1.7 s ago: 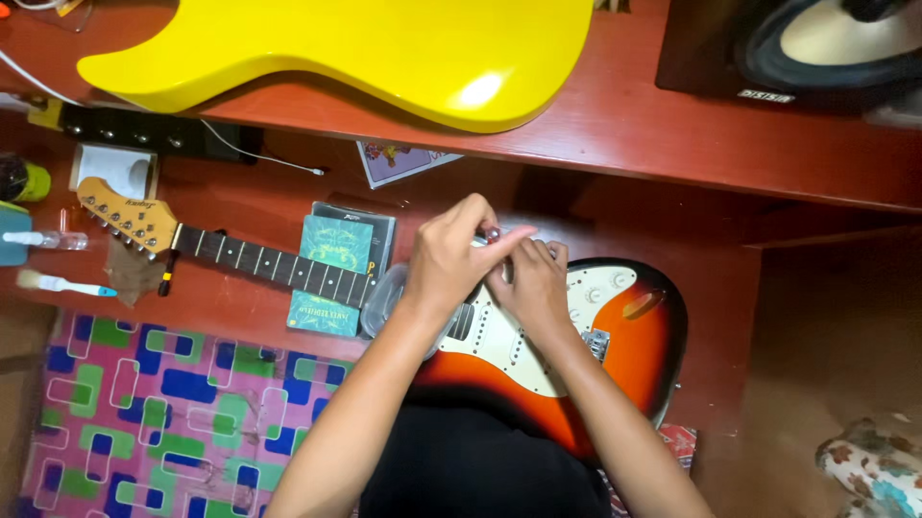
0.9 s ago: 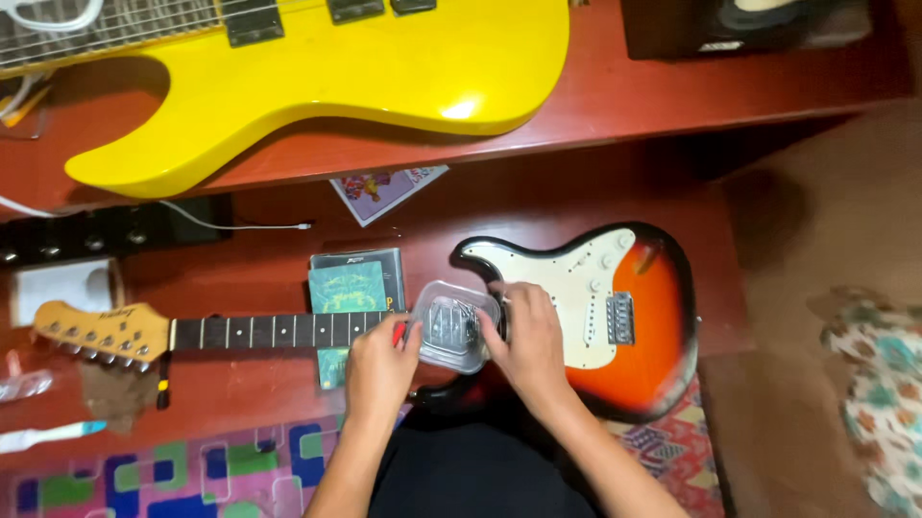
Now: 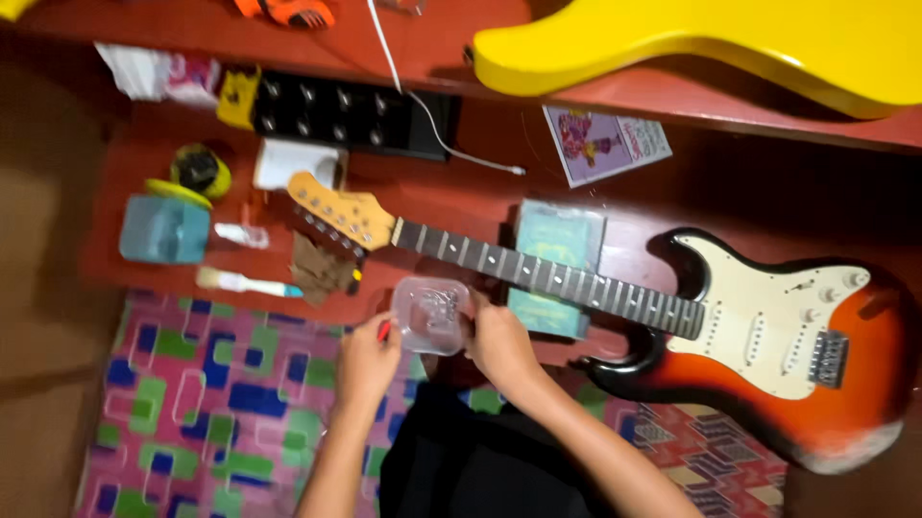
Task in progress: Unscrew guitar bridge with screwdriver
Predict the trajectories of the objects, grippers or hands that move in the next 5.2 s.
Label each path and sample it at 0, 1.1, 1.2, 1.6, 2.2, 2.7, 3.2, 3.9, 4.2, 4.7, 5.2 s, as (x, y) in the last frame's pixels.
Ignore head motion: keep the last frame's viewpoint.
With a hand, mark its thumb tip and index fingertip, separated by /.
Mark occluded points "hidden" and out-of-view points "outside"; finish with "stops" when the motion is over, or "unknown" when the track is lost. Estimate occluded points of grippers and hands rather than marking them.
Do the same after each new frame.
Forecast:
clear plastic container of screws: (431, 315) (442, 299) stops
red-handled screwdriver: (385, 332) (681, 425) (793, 439) outside (917, 403) (920, 407) outside outside outside outside outside
left hand: (393, 326)/(393, 317) (729, 441)/(754, 401) (814, 460)/(809, 396) (811, 384)/(814, 377) (814, 384)/(820, 384) (820, 383)/(818, 384) outside outside outside outside outside
right hand: (458, 318)/(468, 302) (657, 446)/(660, 435) (773, 434)/(762, 426) outside/(900, 397) (900, 394)/(889, 398) (908, 405)/(905, 406) (903, 402)/(900, 388) (917, 410)/(915, 399) (911, 393)/outside (884, 384)/(897, 379) (909, 391)/outside

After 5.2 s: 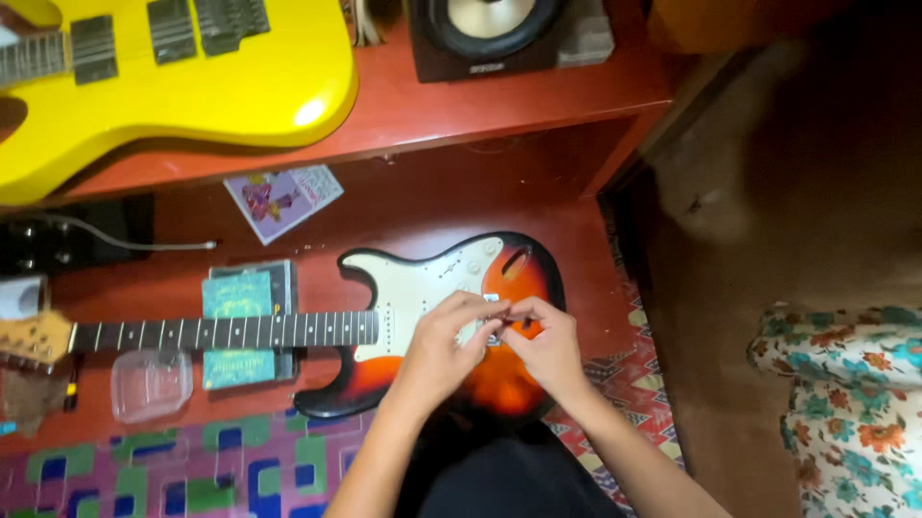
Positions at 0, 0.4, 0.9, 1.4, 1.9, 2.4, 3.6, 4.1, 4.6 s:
red-handled screwdriver: (503, 318) (488, 311) (484, 317) (472, 332) (485, 343) (498, 337) (502, 335) (491, 323) (488, 324)
left hand: (501, 323)/(507, 311) (503, 319)/(485, 310) (488, 327)/(489, 312) (472, 343)/(473, 331) (495, 369)/(495, 341) (511, 349)/(508, 338) (509, 348)/(506, 339) (507, 334)/(490, 326) (507, 335)/(479, 327)
right hand: (498, 327)/(504, 315) (495, 323)/(489, 309) (484, 326)/(495, 318) (473, 342)/(477, 325) (492, 347)/(502, 330) (494, 349)/(502, 329) (499, 351)/(502, 331) (485, 339)/(487, 324) (495, 340)/(486, 318)

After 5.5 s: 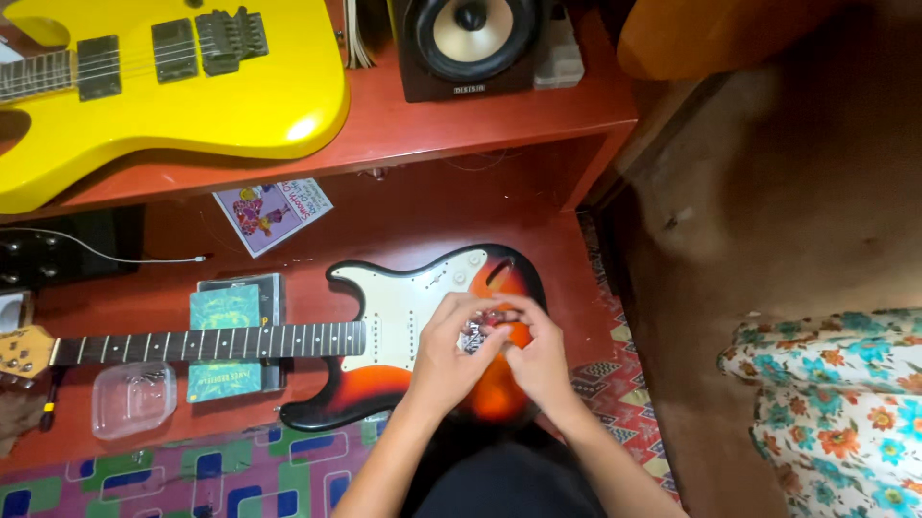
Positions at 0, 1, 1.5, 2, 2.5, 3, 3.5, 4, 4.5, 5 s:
red-handled screwdriver: (494, 318) (493, 320) (479, 330) (473, 337) (514, 373) (480, 320) (437, 313) (539, 361) (522, 339) (514, 341)
left hand: (510, 330)/(502, 305) (462, 336)/(460, 313) (474, 350)/(472, 349) (466, 354)/(464, 351) (463, 352)/(460, 349) (462, 353)/(456, 350) (460, 367)/(455, 360) (470, 349)/(466, 348) stops
right hand: (490, 333)/(493, 296) (491, 328)/(485, 307) (467, 334)/(466, 317) (459, 335)/(457, 332) (516, 377)/(508, 364) (469, 326)/(471, 308) (438, 312)/(426, 296) (549, 368)/(551, 366) (516, 338)/(524, 327) (507, 342)/(513, 336)

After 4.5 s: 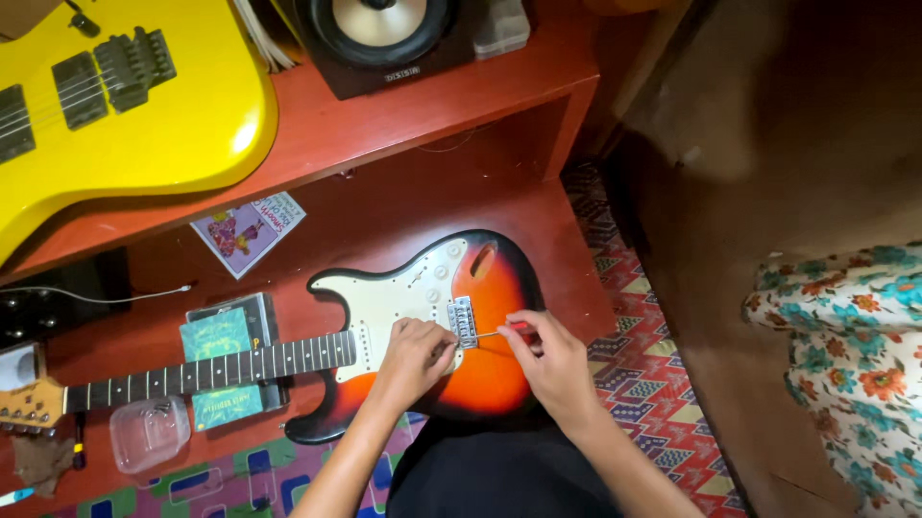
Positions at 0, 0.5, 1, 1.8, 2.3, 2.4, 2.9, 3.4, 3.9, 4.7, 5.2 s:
red-handled screwdriver: (507, 331) (498, 335) (457, 323) (431, 310) (437, 309) (433, 313) (447, 313) (440, 298) (454, 312) (443, 312) (439, 309)
right hand: (501, 331)/(508, 318) (491, 338)/(496, 330) (453, 331)/(450, 310) (427, 315)/(413, 304) (437, 321)/(422, 305) (430, 319)/(419, 307) (432, 313)/(424, 303) (427, 308)/(419, 300) (446, 319)/(443, 304) (435, 320)/(434, 291) (434, 314)/(419, 284)

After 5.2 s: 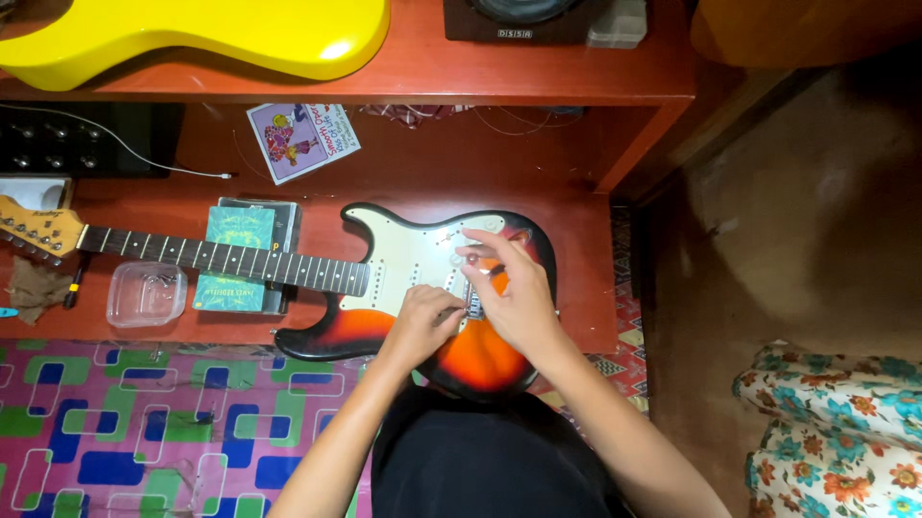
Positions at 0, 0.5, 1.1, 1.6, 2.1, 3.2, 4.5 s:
clear plastic container of screws: (147, 294) (147, 294) (147, 294) (147, 294) (141, 292) (365, 272) (364, 262)
red-handled screwdriver: (471, 263) (482, 278) (439, 310) (203, 294) (163, 311) (423, 297) (499, 278)
left hand: (463, 315)/(468, 309) (468, 316)/(464, 309) (372, 341)/(369, 335) (136, 301)/(140, 302) (124, 301)/(126, 300) (342, 285)/(333, 255) (447, 315)/(451, 313)
right hand: (465, 266)/(462, 233) (467, 282)/(462, 258) (456, 296)/(458, 300) (197, 291)/(199, 298) (137, 309)/(179, 298) (391, 299)/(423, 275) (503, 260)/(488, 282)

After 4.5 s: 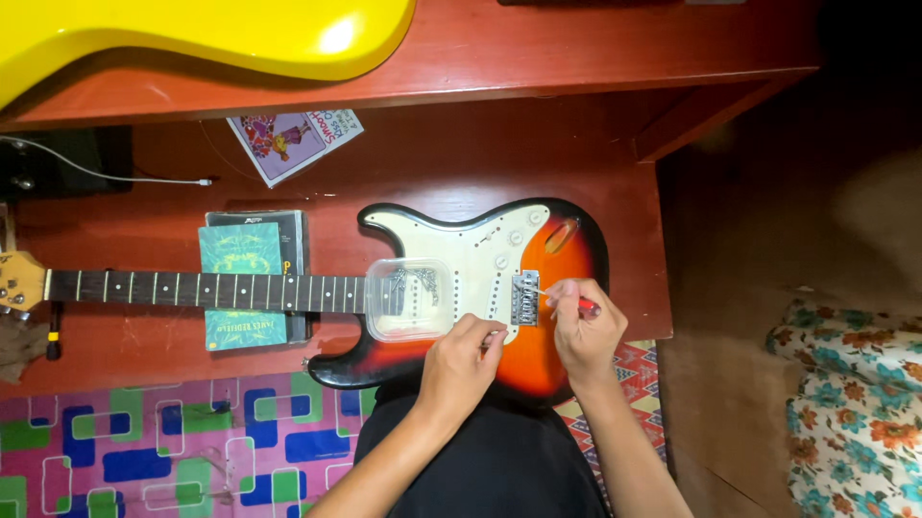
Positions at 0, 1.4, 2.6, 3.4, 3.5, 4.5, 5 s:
red-handled screwdriver: (568, 299) (538, 252) (556, 257) (561, 252) (553, 254) (548, 262) (551, 241)
left hand: (502, 336)/(505, 333) (555, 262)/(546, 247) (558, 265)/(567, 250) (576, 269)/(581, 251) (564, 270)/(563, 250) (554, 269)/(544, 248) (557, 256)/(554, 232)
right hand: (571, 279)/(553, 303) (533, 268)/(538, 250) (549, 272)/(559, 228) (540, 268)/(549, 237) (541, 277)/(547, 251) (537, 269)/(543, 264) (547, 258)/(556, 248)

